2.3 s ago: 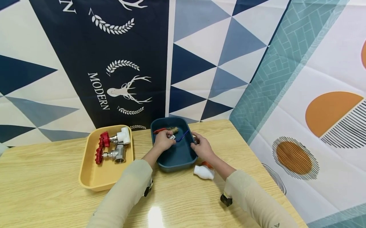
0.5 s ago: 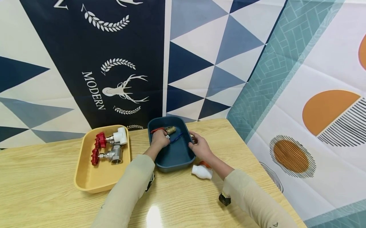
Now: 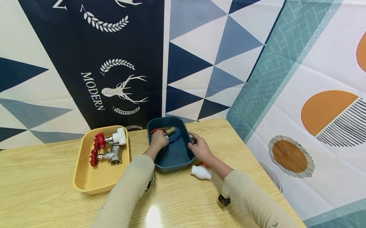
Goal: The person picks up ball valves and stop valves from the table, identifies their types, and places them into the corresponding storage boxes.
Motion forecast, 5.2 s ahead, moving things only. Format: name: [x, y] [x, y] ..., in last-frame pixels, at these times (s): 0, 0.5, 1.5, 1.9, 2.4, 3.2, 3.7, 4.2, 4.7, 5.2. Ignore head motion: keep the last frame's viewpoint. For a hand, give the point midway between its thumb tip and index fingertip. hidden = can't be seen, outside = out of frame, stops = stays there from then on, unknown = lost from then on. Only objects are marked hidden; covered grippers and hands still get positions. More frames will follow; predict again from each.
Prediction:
left hand: [173, 139] [173, 139] [173, 138] [174, 137] [174, 134] [165, 131] [158, 134] [156, 136] [154, 140] [155, 143]
right hand: [194, 138] [194, 137] [194, 137] [194, 137] [194, 138] [194, 138] [197, 140] [202, 149] [205, 158] [207, 163]

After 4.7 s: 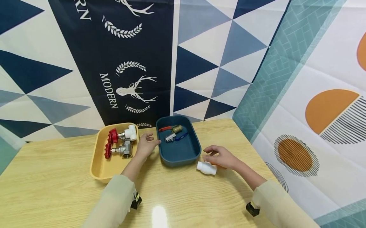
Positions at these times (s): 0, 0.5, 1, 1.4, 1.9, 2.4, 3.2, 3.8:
right hand: [210, 155] [211, 160] [211, 163] [209, 166] [208, 168] [208, 169] [208, 168] [210, 166]

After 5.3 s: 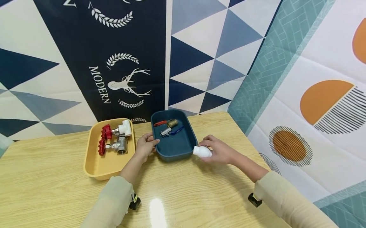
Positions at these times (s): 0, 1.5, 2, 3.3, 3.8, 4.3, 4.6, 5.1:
white ball valve with orange lever: [203, 151] [198, 148] [196, 148] [189, 145] [186, 144] [184, 144] [182, 144] [179, 144]
right hand: [206, 153] [201, 151] [198, 150] [191, 147] [189, 146] [186, 146] [184, 146] [181, 146]

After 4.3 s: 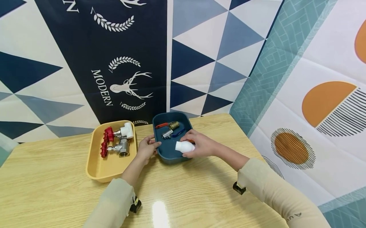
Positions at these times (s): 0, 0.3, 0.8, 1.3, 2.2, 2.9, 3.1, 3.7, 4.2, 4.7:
white ball valve with orange lever: [185, 146] [183, 146] [180, 146] [178, 146] [174, 145] [172, 143] stops
right hand: [188, 149] [186, 148] [183, 148] [180, 148] [177, 147] [174, 145] stops

